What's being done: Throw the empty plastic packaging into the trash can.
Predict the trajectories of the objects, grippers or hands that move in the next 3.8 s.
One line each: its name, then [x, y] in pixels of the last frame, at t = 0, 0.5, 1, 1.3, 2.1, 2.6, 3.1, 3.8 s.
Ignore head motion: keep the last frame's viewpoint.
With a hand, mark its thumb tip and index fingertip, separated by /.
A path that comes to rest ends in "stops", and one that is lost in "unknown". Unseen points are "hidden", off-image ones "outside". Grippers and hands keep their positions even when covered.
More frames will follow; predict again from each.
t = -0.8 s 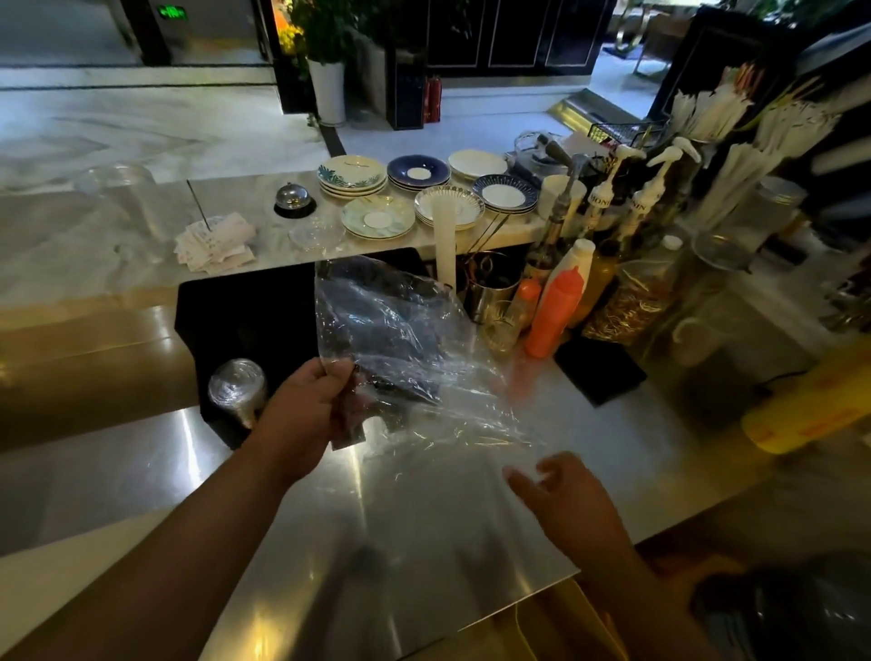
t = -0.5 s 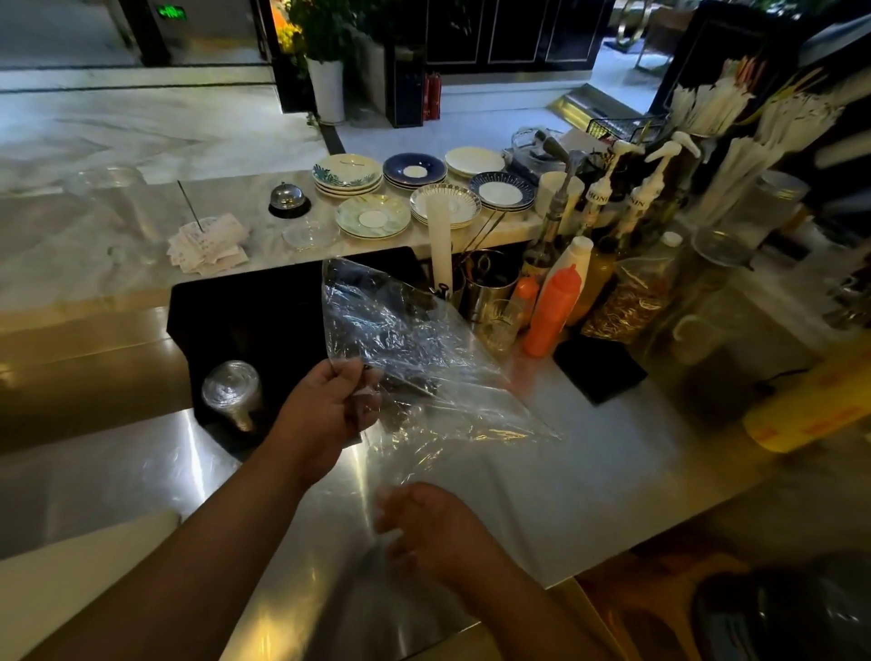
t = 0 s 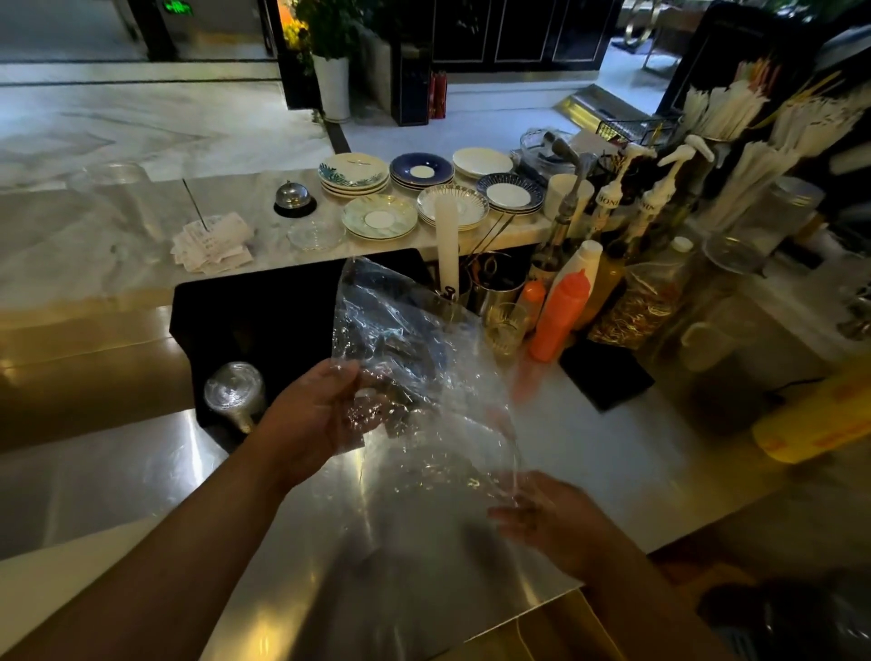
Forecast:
clear plastic packaging: [425, 384] [440, 408] [497, 443] [559, 477] [732, 557] [718, 610] [684, 621] [587, 617]
left hand: [358, 365]/[374, 369] [365, 392]/[373, 399] [399, 383]/[422, 381] [533, 471]/[549, 412] [715, 529]/[706, 538] [699, 541]/[717, 541] [683, 547]/[675, 513] [646, 527]/[641, 495]
right hand: [505, 485]/[486, 488] [526, 414]/[507, 406] [593, 417]/[574, 425] [602, 436]/[587, 399] [762, 585]/[748, 567] [769, 622]/[759, 612] [704, 610]/[700, 607] [603, 630]/[602, 632]

